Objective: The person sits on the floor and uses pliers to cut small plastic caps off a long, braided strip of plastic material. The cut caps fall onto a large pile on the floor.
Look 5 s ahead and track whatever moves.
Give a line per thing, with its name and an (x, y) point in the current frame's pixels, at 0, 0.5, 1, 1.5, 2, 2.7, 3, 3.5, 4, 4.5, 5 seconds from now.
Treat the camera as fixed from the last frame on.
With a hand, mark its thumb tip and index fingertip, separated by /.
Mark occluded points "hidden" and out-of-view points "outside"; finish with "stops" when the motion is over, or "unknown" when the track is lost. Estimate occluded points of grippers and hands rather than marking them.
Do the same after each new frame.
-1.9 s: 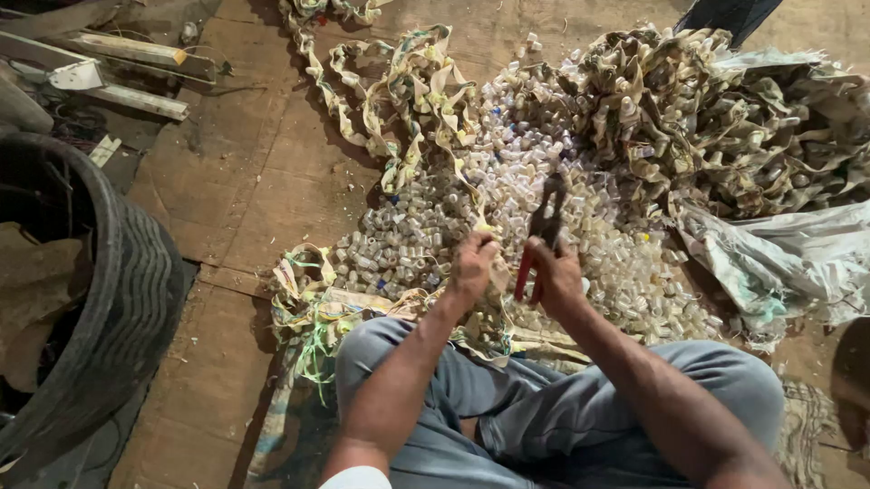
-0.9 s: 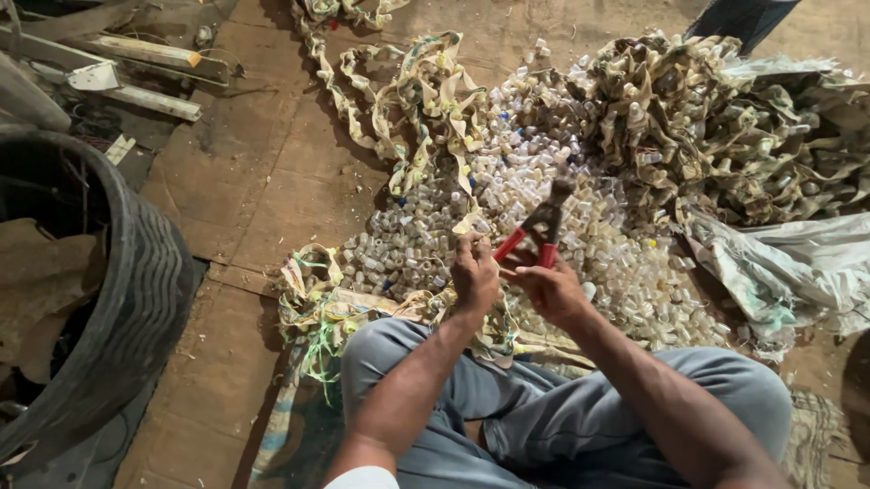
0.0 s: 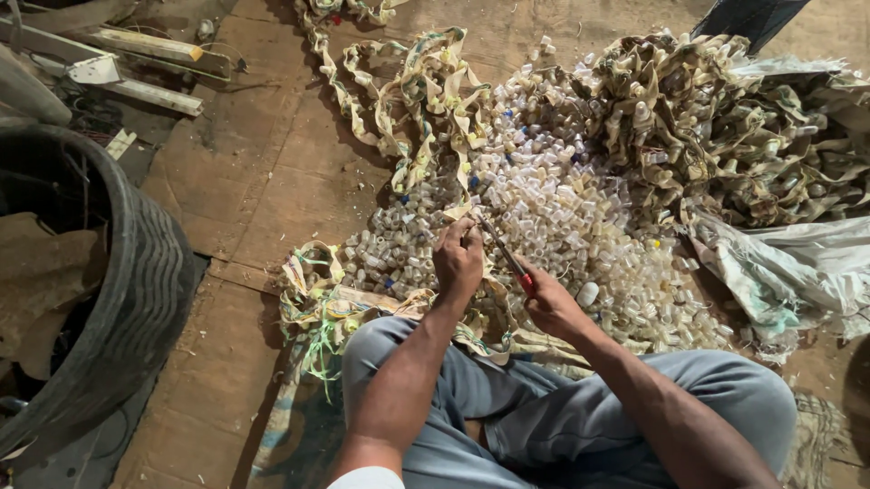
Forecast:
red-handled cutting pliers: (510, 258) (508, 257) (529, 247) (531, 246) (553, 232) (558, 227) (533, 248) (514, 261) (505, 261) stops
long braided plastic strip: (459, 212) (459, 209) (438, 207) (468, 229) (516, 245) (504, 234) (468, 215) (449, 207) (452, 209) (456, 211) (462, 209)
left hand: (474, 231)/(471, 224) (473, 227)/(470, 220) (442, 218)/(444, 219) (468, 247)/(467, 218) (519, 273)/(510, 231) (516, 264)/(515, 253) (480, 237)/(480, 232) (467, 228)/(464, 225) (476, 231)/(472, 228) stops
right hand: (538, 302)/(513, 253) (511, 284)/(520, 301) (529, 277)/(538, 293) (528, 272)/(519, 266) (530, 257)/(541, 245) (542, 248)/(549, 239) (534, 270)/(533, 252) (532, 308)/(517, 261) (534, 305)/(514, 265) (531, 297)/(516, 263) (514, 294)/(508, 264)

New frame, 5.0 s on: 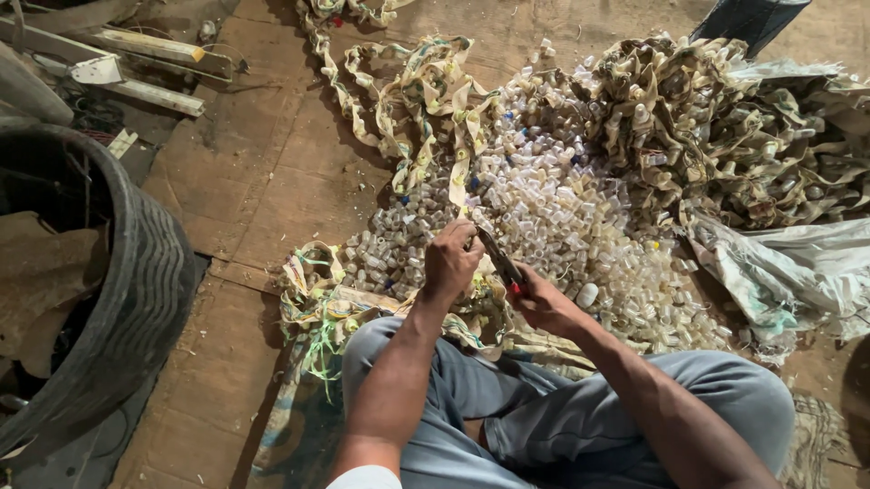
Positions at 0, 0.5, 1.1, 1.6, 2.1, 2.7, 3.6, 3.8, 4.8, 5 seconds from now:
red-handled cutting pliers: (502, 264) (528, 261) (560, 232) (549, 237) (566, 232) (558, 234) (555, 235) (523, 261) (512, 263) (512, 264)
long braided plastic strip: (461, 212) (462, 220) (505, 247) (510, 243) (492, 231) (482, 235) (454, 220) stops
left hand: (475, 238)/(473, 229) (461, 233)/(465, 235) (503, 264)/(497, 272) (522, 279)/(521, 251) (507, 257)/(503, 241) (517, 257)/(519, 252) (482, 235)/(482, 229) (479, 233)/(477, 224) (480, 243)/(472, 209) (477, 245)/(475, 208)
right hand: (513, 297)/(507, 267) (522, 276)/(525, 288) (543, 261)/(547, 241) (529, 266)/(538, 252) (544, 258)/(554, 246) (538, 253)/(545, 242) (546, 274)/(539, 245) (529, 298)/(519, 275) (529, 293)/(520, 263) (519, 286)/(521, 282)

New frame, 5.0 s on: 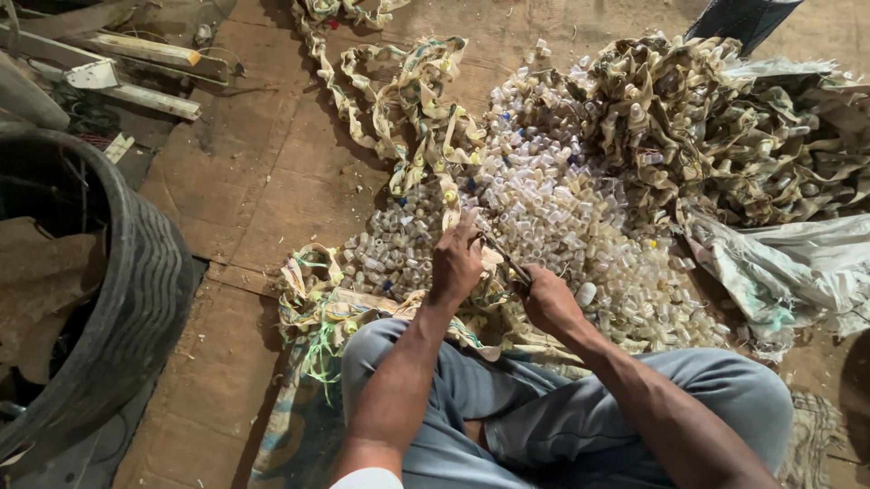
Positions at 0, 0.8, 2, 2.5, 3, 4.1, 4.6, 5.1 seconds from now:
red-handled cutting pliers: (510, 262) (533, 267) (550, 237) (562, 234) (568, 230) (524, 264) (516, 262) (533, 253)
long braided plastic strip: (451, 216) (452, 224) (505, 238) (499, 243) (464, 228) (445, 223) stops
left hand: (474, 244)/(471, 207) (451, 228)/(435, 214) (519, 276)/(522, 250) (517, 263)/(518, 248) (492, 245)/(492, 245) (473, 233)/(473, 229) (474, 239)/(473, 233) (480, 240)/(479, 235)
right hand: (517, 284)/(518, 280) (520, 279)/(528, 294) (526, 260)/(533, 238) (541, 257)/(550, 252) (557, 264)/(554, 241) (546, 293)/(542, 269) (540, 292)/(537, 260) (534, 283)/(535, 277)

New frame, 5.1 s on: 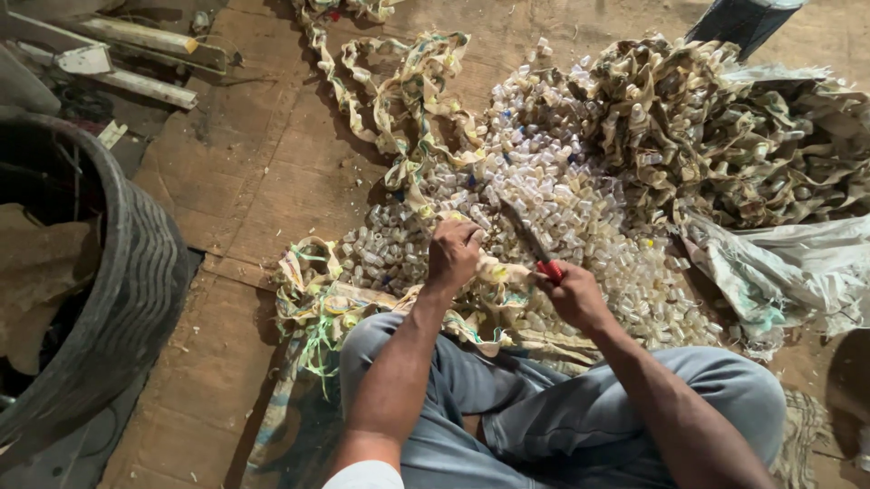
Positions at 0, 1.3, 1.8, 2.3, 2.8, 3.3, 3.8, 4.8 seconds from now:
red-handled cutting pliers: (533, 246) (548, 210) (553, 212) (578, 221) (552, 222) (533, 247) (516, 271) (509, 264)
long braided plastic strip: (450, 217) (491, 235) (511, 249) (496, 240) (494, 258) (443, 243) (442, 231) (440, 231)
left hand: (480, 232)/(479, 227) (499, 261)/(496, 249) (523, 293)/(519, 272) (490, 265)/(489, 264) (513, 269)/(505, 253) (484, 246)/(480, 240) (472, 228)/(470, 226) (478, 231)/(475, 223)
right hand: (533, 276)/(534, 270) (525, 252)/(538, 242) (535, 242)/(545, 236) (553, 237)/(564, 233) (531, 247)/(544, 238) (532, 264)/(529, 258) (522, 308)/(531, 304) (506, 293)/(509, 293)

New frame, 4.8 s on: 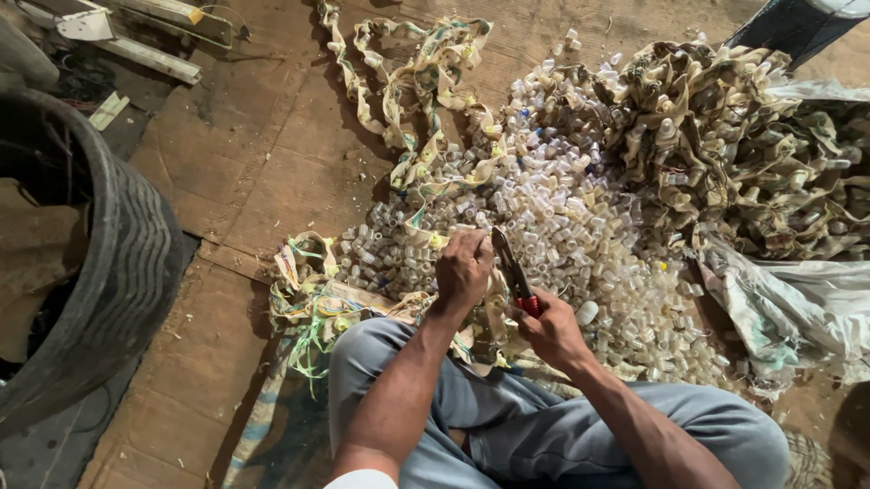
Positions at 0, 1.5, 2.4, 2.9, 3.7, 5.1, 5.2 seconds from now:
red-handled cutting pliers: (515, 278) (550, 246) (568, 243) (568, 263) (524, 282) (551, 273) (552, 265)
long braided plastic strip: (446, 238) (512, 276) (504, 264) (471, 240) (462, 234) stops
left hand: (485, 241)/(483, 231) (550, 348)/(538, 344) (517, 285)/(519, 274) (497, 255)/(495, 243) (491, 247)/(486, 235) (480, 235)/(472, 235) (480, 236)/(475, 238)
right hand: (509, 308)/(512, 308) (534, 283)/(545, 248) (541, 270)/(556, 253) (546, 281)/(540, 289) (536, 322)/(533, 320) (545, 290)/(548, 305) (548, 292)/(541, 294)

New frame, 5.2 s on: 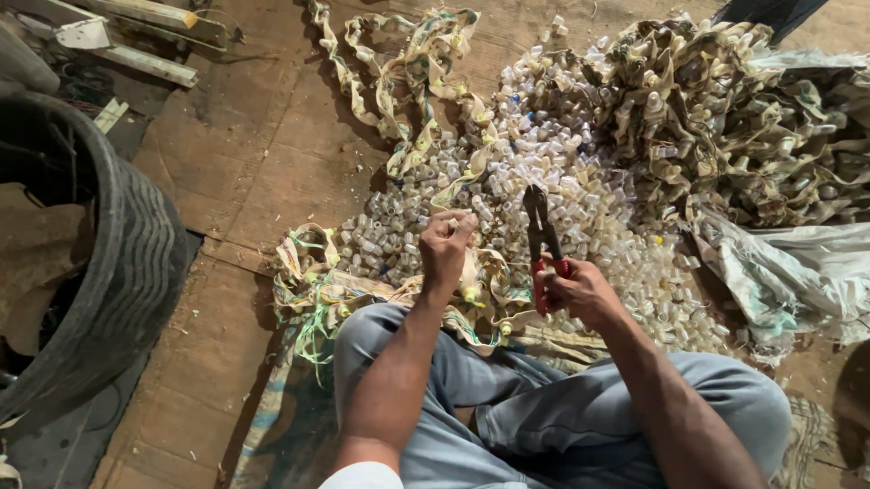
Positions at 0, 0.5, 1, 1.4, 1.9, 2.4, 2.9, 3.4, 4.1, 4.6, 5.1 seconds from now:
red-handled cutting pliers: (542, 243) (554, 233) (541, 232) (552, 226) (565, 223) (542, 280) (583, 217) (517, 269) (514, 268) (530, 246) (531, 245)
long braided plastic strip: (454, 217) (505, 247) (506, 253) (507, 238) (504, 235) (465, 218) (465, 215) (459, 208) (463, 212) (462, 208) (461, 218)
left hand: (471, 219)/(466, 221) (515, 286)/(504, 295) (534, 316)/(530, 317) (531, 268)/(525, 239) (521, 267)/(517, 254) (479, 232)/(478, 226) (477, 231)/(478, 227) (472, 226)/(469, 216) (477, 232)/(476, 222) (472, 227)/(474, 220) (472, 227)/(451, 215)
right hand: (539, 270)/(533, 273) (537, 265)/(541, 253) (530, 265)/(538, 233) (534, 258)/(547, 237) (544, 252)/(560, 226) (542, 278)/(534, 265) (562, 258)/(558, 246) (541, 311)/(523, 290) (536, 311)/(515, 290) (526, 278)/(526, 288) (532, 274)/(520, 266)

